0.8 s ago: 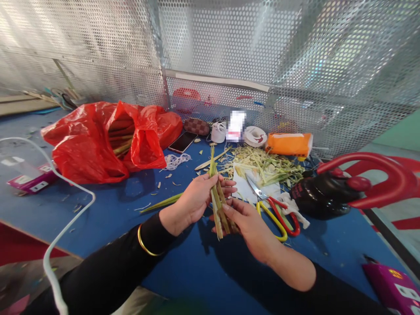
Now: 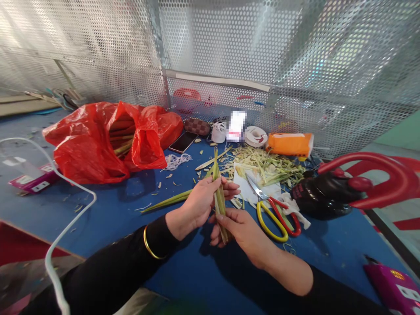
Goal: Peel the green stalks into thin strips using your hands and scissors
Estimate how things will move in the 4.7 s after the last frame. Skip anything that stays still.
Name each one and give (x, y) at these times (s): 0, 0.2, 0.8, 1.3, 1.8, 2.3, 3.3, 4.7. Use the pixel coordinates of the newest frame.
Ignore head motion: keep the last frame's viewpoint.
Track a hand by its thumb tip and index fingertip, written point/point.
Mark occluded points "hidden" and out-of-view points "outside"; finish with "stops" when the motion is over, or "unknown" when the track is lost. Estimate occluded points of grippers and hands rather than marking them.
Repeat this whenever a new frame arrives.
bunch of green stalk strips: (219, 198) (219, 199) (217, 196) (223, 217) (221, 218) (206, 196) (220, 206) (212, 205)
single pale green stalk strip: hidden hidden hidden (254, 239) (254, 239) (224, 214) (238, 231) hidden
left hand: (221, 180)/(224, 183) (221, 179)/(222, 182) (224, 174)/(223, 186) (245, 195)/(245, 211) (246, 198)/(245, 207) (212, 165)/(214, 166) (224, 177)/(226, 179) (228, 175)/(226, 182)
right hand: (215, 212)/(212, 222) (214, 213)/(211, 225) (219, 213)/(216, 216) (243, 190)/(245, 197) (243, 192)/(244, 196) (232, 213)/(232, 218) (229, 201)/(233, 208) (226, 203)/(220, 200)

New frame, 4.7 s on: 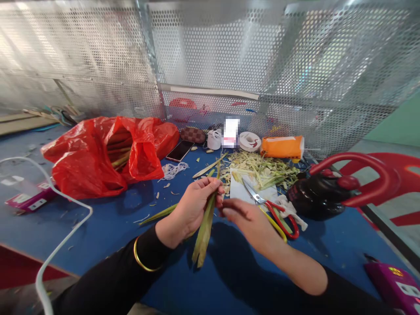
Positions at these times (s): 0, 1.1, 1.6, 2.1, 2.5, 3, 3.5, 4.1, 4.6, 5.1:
bunch of green stalk strips: (209, 213) (233, 193) (227, 192) (214, 185) (210, 182) (209, 183) (210, 184) (211, 185) (231, 184) (225, 195)
scissors with red and yellow handles: (266, 208) (266, 208) (264, 206) (263, 205) (274, 198) (270, 209) (269, 212) (269, 211) (262, 189) (259, 190)
left hand: (223, 182)/(221, 189) (247, 188)/(247, 195) (241, 187)/(240, 192) (236, 173)/(234, 179) (229, 164)/(228, 169) (228, 163)/(227, 168) (231, 166)/(229, 171) (232, 166)/(230, 171) (247, 179)/(242, 185) (251, 184)/(246, 189)
right hand: (222, 210)/(217, 208) (255, 181)/(256, 190) (270, 196)/(270, 201) (273, 213)/(269, 196) (266, 197)/(261, 191) (272, 203)/(254, 199) (264, 202)/(249, 203) (263, 200)/(255, 209) (263, 194)/(260, 182) (308, 208)/(302, 210)

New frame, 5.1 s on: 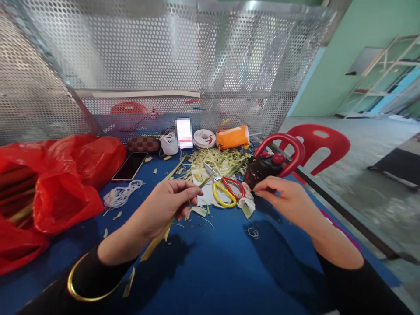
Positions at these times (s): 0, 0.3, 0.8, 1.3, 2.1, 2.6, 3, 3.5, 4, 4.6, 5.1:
bunch of green stalk strips: (178, 212) (123, 205) (68, 228) (75, 233) (146, 218) (181, 220) (175, 207) (164, 200) (156, 194) stops
tangle of white string: (121, 194) (121, 194) (121, 194) (118, 199) (217, 182) (217, 189) (222, 181) (223, 178) (214, 176) (217, 184) (212, 176)
left hand: (203, 190)/(201, 196) (141, 167)/(144, 170) (69, 188)/(66, 188) (79, 191)/(80, 190) (170, 175)/(173, 179) (206, 188)/(205, 193) (188, 176)/(190, 177) (174, 166)/(177, 168) (163, 160)/(166, 160) (162, 160)/(164, 160) (165, 163)/(169, 162)
right hand: (257, 192)/(254, 195) (251, 213)/(249, 216) (166, 194)/(164, 198) (132, 194)/(129, 198) (230, 166)/(232, 165) (225, 170)/(226, 173) (228, 168)/(232, 169) (230, 168)/(230, 164) (227, 168)/(228, 166) (222, 172)/(218, 174) (223, 173)/(226, 177)

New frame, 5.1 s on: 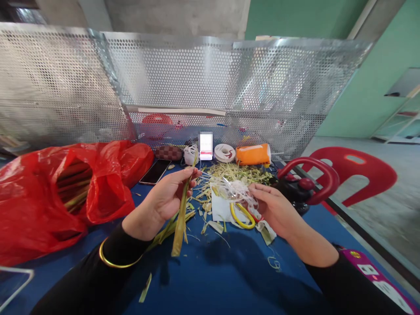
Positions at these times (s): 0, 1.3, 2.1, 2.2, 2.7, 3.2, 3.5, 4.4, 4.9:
bunch of green stalk strips: (183, 203) (195, 218) (207, 235) (204, 229) (190, 209) (184, 202) (194, 205) (231, 237) (221, 233)
tangle of white string: (238, 192) (231, 199) (230, 210) (228, 206) (233, 186) (239, 180) (236, 208) (246, 238) (236, 235)
left hand: (193, 173)/(198, 173) (211, 187)/(213, 188) (223, 197)/(226, 199) (218, 193)/(220, 194) (202, 180)/(202, 181) (197, 176)/(198, 178) (210, 176)/(209, 180) (250, 215)/(249, 225) (242, 212)/(238, 222)
right hand: (248, 190)/(250, 194) (252, 185)/(250, 181) (238, 203)/(239, 210) (248, 196)/(248, 204) (294, 169)/(298, 181) (315, 163)/(315, 173) (282, 173)/(284, 180) (248, 193)/(250, 201) (264, 182)/(272, 192)

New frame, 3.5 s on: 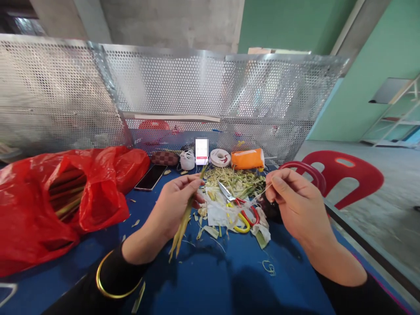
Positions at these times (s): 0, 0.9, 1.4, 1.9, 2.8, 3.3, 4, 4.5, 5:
bunch of green stalk strips: (188, 210) (224, 241) (214, 237) (196, 221) (192, 285) (160, 290) (154, 281) (152, 287) (149, 283)
scissors with red and yellow handles: (236, 209) (236, 209) (236, 209) (236, 209) (236, 209) (234, 208) (246, 207) (243, 257) (228, 228)
tangle of white string: (230, 213) (239, 242) (229, 239) (213, 235) (208, 225) stops
left hand: (204, 181)/(203, 185) (242, 219)/(241, 228) (234, 216)/(231, 226) (216, 200)/(212, 207) (214, 241)/(217, 247) (180, 238)/(179, 244) (172, 234)/(171, 239) (171, 234)/(170, 238) (167, 233)/(166, 238)
right hand: (271, 178)/(273, 184) (240, 197)/(242, 205) (255, 186)/(263, 196) (317, 161)/(326, 171) (227, 293)/(228, 307) (244, 215)/(242, 207) (245, 216)/(243, 195) (245, 243)/(237, 266) (218, 217)/(216, 222)

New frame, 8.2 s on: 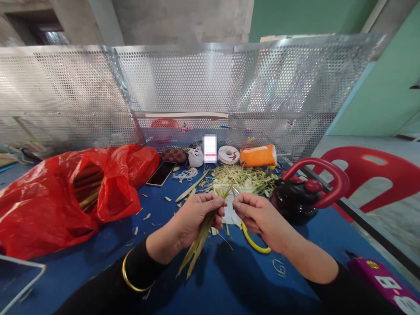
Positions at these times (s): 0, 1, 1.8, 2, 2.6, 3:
bunch of green stalk strips: (205, 227) (210, 234) (212, 230) (217, 230) (215, 216) (211, 213)
left hand: (227, 201)/(224, 207) (227, 200)/(230, 204) (233, 213)/(234, 214) (239, 228)/(238, 230) (235, 206)/(226, 204) (227, 203)/(228, 206)
right hand: (232, 202)/(237, 209) (246, 194)/(249, 203) (242, 204)/(243, 210) (240, 211)/(242, 217) (231, 208)/(242, 218) (238, 212)/(234, 216)

